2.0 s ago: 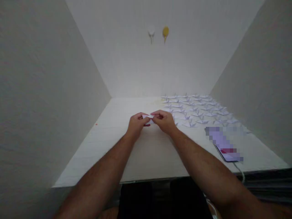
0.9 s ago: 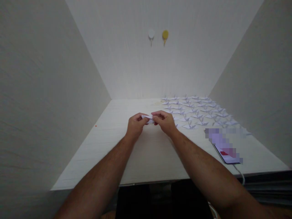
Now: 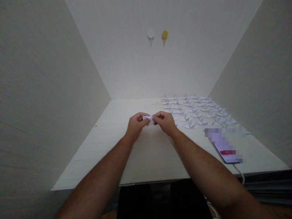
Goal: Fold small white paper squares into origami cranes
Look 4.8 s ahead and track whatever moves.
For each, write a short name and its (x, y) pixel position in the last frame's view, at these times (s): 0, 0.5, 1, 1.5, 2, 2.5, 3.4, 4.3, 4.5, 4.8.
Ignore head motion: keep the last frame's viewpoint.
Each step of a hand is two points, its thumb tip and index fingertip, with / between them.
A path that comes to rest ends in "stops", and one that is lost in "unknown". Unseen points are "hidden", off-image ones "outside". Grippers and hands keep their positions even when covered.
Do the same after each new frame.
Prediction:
small white folded paper: (149, 120) (149, 120) (149, 120) (149, 121) (148, 122) (148, 122) (149, 123) stops
left hand: (150, 120)/(149, 116) (149, 118)/(148, 118) (151, 119)/(149, 119) (152, 120)/(149, 119) (150, 118)/(149, 119) (149, 117)/(148, 119) (151, 120)/(148, 121) stops
right hand: (152, 118)/(153, 119) (152, 119)/(152, 119) (150, 120)/(151, 120) (150, 120)/(152, 121) (151, 120)/(152, 122) stops

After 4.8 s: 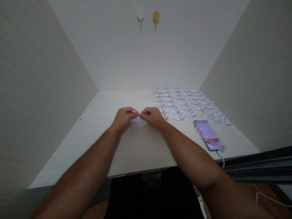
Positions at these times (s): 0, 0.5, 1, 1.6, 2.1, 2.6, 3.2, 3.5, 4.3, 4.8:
left hand: (140, 114)/(138, 114) (138, 112)/(135, 113) (137, 111)/(134, 113) (138, 111)/(136, 114) (138, 110)/(137, 113) (141, 112)/(139, 112) (139, 111)/(138, 112) (137, 108)/(139, 111) (140, 111)/(138, 112) (140, 113)/(138, 111)

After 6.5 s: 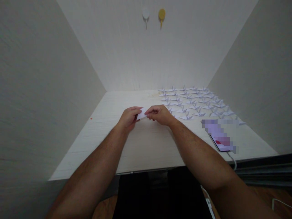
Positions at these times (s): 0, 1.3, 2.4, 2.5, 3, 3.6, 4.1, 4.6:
small white folded paper: (142, 115) (144, 113) (147, 113) (147, 113) (147, 114) (146, 111) (145, 111) (143, 109)
left hand: (143, 112)/(144, 109) (145, 111)/(146, 109) (148, 115)/(146, 111) (148, 115)/(146, 111) (149, 116)/(147, 112) (146, 110)/(143, 111) (147, 112)/(144, 112) (144, 109)/(141, 110)

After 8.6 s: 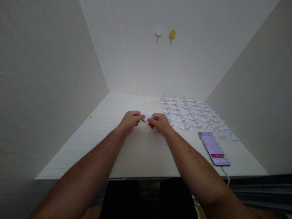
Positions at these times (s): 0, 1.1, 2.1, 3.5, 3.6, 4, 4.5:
left hand: (147, 116)/(141, 119) (148, 116)/(145, 116) (145, 116)/(142, 112) (147, 117)/(147, 114) (147, 117)/(147, 114) (146, 116)/(145, 113) (147, 114)/(145, 113)
right hand: (148, 119)/(152, 122) (146, 119)/(149, 123) (148, 119)/(151, 120) (150, 117)/(148, 116) (151, 117)/(148, 115) (150, 118)/(146, 117) (150, 119)/(146, 117)

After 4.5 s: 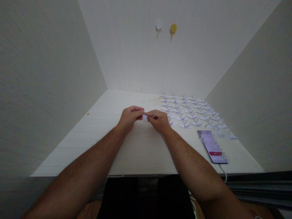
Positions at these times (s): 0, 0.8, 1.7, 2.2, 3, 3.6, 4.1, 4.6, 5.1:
right hand: (149, 116)/(144, 115) (147, 114)/(148, 115) (147, 116)/(148, 118) (146, 116)/(147, 120) (147, 118)/(149, 122) (147, 118)/(148, 122) (146, 118)/(148, 122) (145, 117)/(147, 124) (148, 113)/(149, 120)

